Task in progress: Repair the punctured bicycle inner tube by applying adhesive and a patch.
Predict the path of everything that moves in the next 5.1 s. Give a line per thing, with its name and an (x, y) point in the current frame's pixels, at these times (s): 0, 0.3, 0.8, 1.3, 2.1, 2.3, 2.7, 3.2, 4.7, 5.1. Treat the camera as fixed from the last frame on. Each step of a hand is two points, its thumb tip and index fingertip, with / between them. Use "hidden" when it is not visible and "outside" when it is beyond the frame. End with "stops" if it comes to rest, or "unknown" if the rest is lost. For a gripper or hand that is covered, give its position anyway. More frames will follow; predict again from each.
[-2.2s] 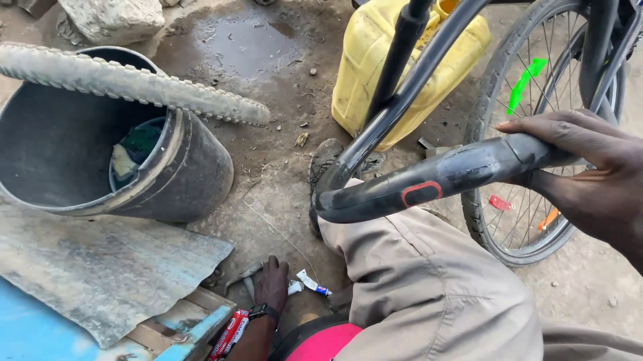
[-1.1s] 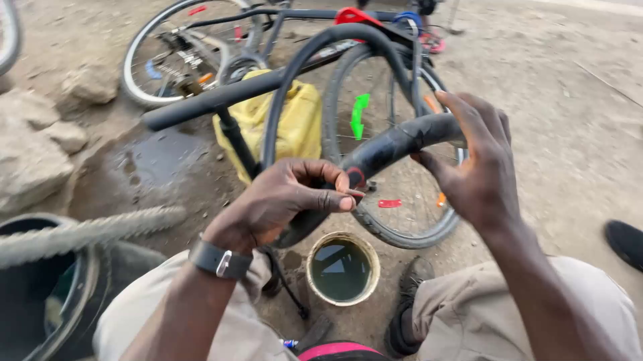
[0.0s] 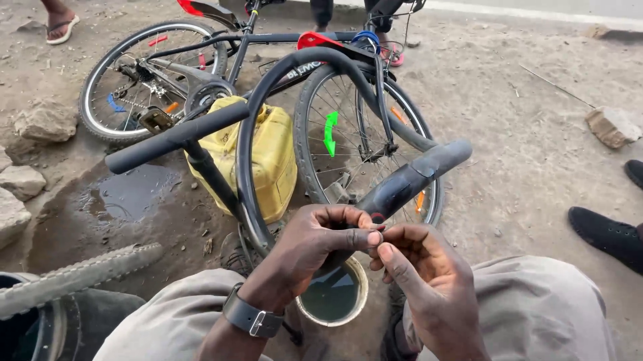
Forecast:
black bicycle inner tube: (402, 186) (409, 189) (403, 188) (404, 190) (396, 186) (389, 177) (372, 175) (371, 182) (415, 149) (374, 188)
small black and red tube patch: (377, 229) (385, 231) (390, 245) (390, 234) (381, 235) (375, 231) (367, 226) (356, 236) hidden hidden
left hand: (379, 240)/(369, 234) (385, 240)/(375, 237) (378, 229)/(380, 233) (382, 235)/(381, 237) (373, 230)/(370, 235) (371, 235)/(364, 227) (352, 221)/(355, 215) (353, 240)/(345, 238) unknown
right hand: (384, 253)/(384, 238) (388, 249)/(388, 241) (398, 249)/(392, 248) (396, 243)/(392, 238) (390, 236)/(385, 239) (388, 231)/(388, 236) (376, 228)/(377, 219) (447, 212)/(437, 209) (415, 200)/(406, 204) (395, 191)/(397, 141)

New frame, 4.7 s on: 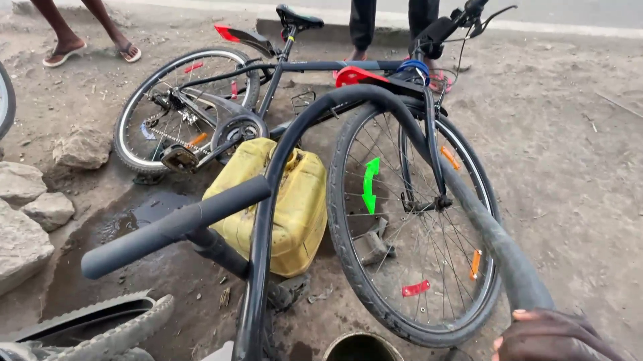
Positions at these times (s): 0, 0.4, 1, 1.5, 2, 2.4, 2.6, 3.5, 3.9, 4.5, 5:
black bicycle inner tube: (512, 266) outside outside outside outside outside outside outside outside outside outside
right hand: (517, 358)/(499, 354) outside/(511, 302) outside outside outside outside outside outside outside outside outside

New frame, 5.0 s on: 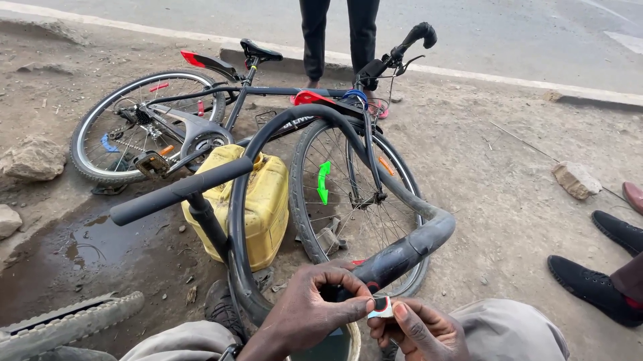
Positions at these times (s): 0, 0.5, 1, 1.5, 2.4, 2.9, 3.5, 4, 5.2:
black bicycle inner tube: (392, 261) (391, 262) (390, 263) (391, 264) (381, 252) (349, 231) (348, 240) (340, 235) (365, 269)
small black and red tube patch: (380, 304) (380, 306) (379, 305) (380, 307) (400, 297) (371, 258) (363, 254) (348, 251) (389, 273)
left hand: (375, 303)/(367, 302) (376, 304)/(367, 305) (372, 305)/(366, 304) (373, 307)/(368, 305) (360, 312)/(341, 301) (316, 271)/(312, 233) (323, 274)/(311, 243) (321, 264)/(322, 262) (347, 296)/(346, 277)
right hand: (399, 309)/(378, 309) (399, 312)/(378, 311) (398, 312)/(377, 310) (394, 310)/(386, 306) (417, 299)/(412, 296) (385, 260)/(383, 254) (374, 254)/(371, 253) (357, 247)/(357, 248) (398, 266)/(396, 268)

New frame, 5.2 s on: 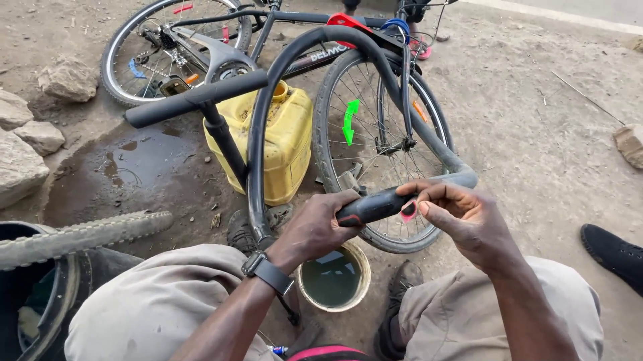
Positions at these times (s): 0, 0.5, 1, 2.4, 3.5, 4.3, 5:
black bicycle inner tube: (382, 204) (378, 207) (376, 207) (385, 204) (375, 190) (390, 180) (394, 181)
small black and red tube patch: (408, 210) (403, 214) (401, 216) (418, 220) (389, 209) (383, 205) (383, 205)
left hand: (360, 230)/(361, 211) (359, 235)/(352, 221) (356, 237)/(351, 223) (354, 227)/(363, 213) (351, 226)/(353, 208) (373, 216)/(362, 204) (375, 218)/(365, 205)
right hand: (418, 203)/(416, 205) (412, 211)/(409, 212) (409, 211)/(407, 212) (431, 216)/(420, 219) (401, 210)/(398, 211) (384, 208)/(380, 210) (383, 210)/(381, 214)

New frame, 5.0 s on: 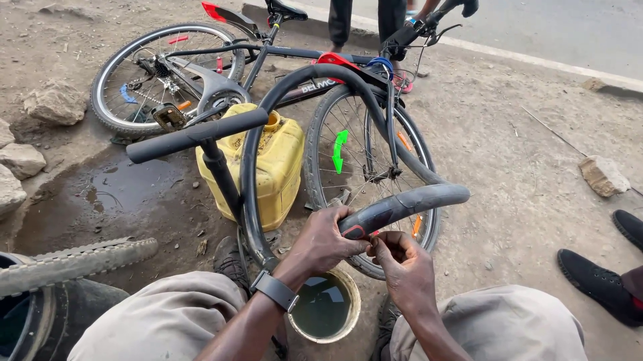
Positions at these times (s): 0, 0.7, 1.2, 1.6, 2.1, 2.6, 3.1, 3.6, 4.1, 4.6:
left hand: (367, 248)/(357, 234) (360, 242)/(357, 232) (362, 240)/(356, 230) (362, 238)/(359, 224) (363, 238)/(359, 228) (361, 238)/(361, 224) (365, 237)/(358, 229) (359, 236)/(359, 226) stops

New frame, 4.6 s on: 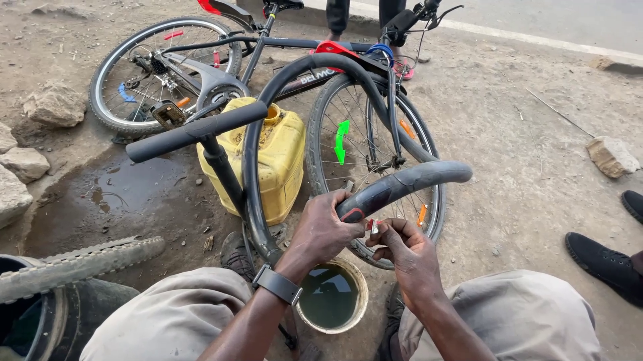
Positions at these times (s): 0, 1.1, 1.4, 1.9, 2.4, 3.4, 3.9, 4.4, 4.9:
black bicycle inner tube: (386, 190) (384, 185) (377, 185) (376, 184) (380, 196) (409, 230) (406, 232) stops
small black and red tube patch: (369, 225) (372, 225) (369, 223) (371, 222) (398, 220) (430, 235) (416, 237) (412, 237) (405, 239)
silver foil patch backing: (375, 228) (398, 331) (398, 331) (398, 331) (398, 331) hidden hidden hidden hidden
left hand: (365, 227)/(358, 218) (366, 226)/(360, 216) (359, 222)/(349, 216) (361, 221)/(348, 217) (367, 231)/(363, 212) (385, 255)/(386, 235) (383, 255)/(385, 241) (385, 255)/(384, 242) (383, 255)/(382, 246)
right hand: (380, 224)/(376, 228) (401, 263)/(395, 254) (378, 240)/(370, 229) (380, 232)/(378, 229) (406, 227)/(406, 226) (439, 244)/(450, 233) (420, 248)/(443, 236) (414, 251)/(445, 235) (404, 253)/(435, 235)

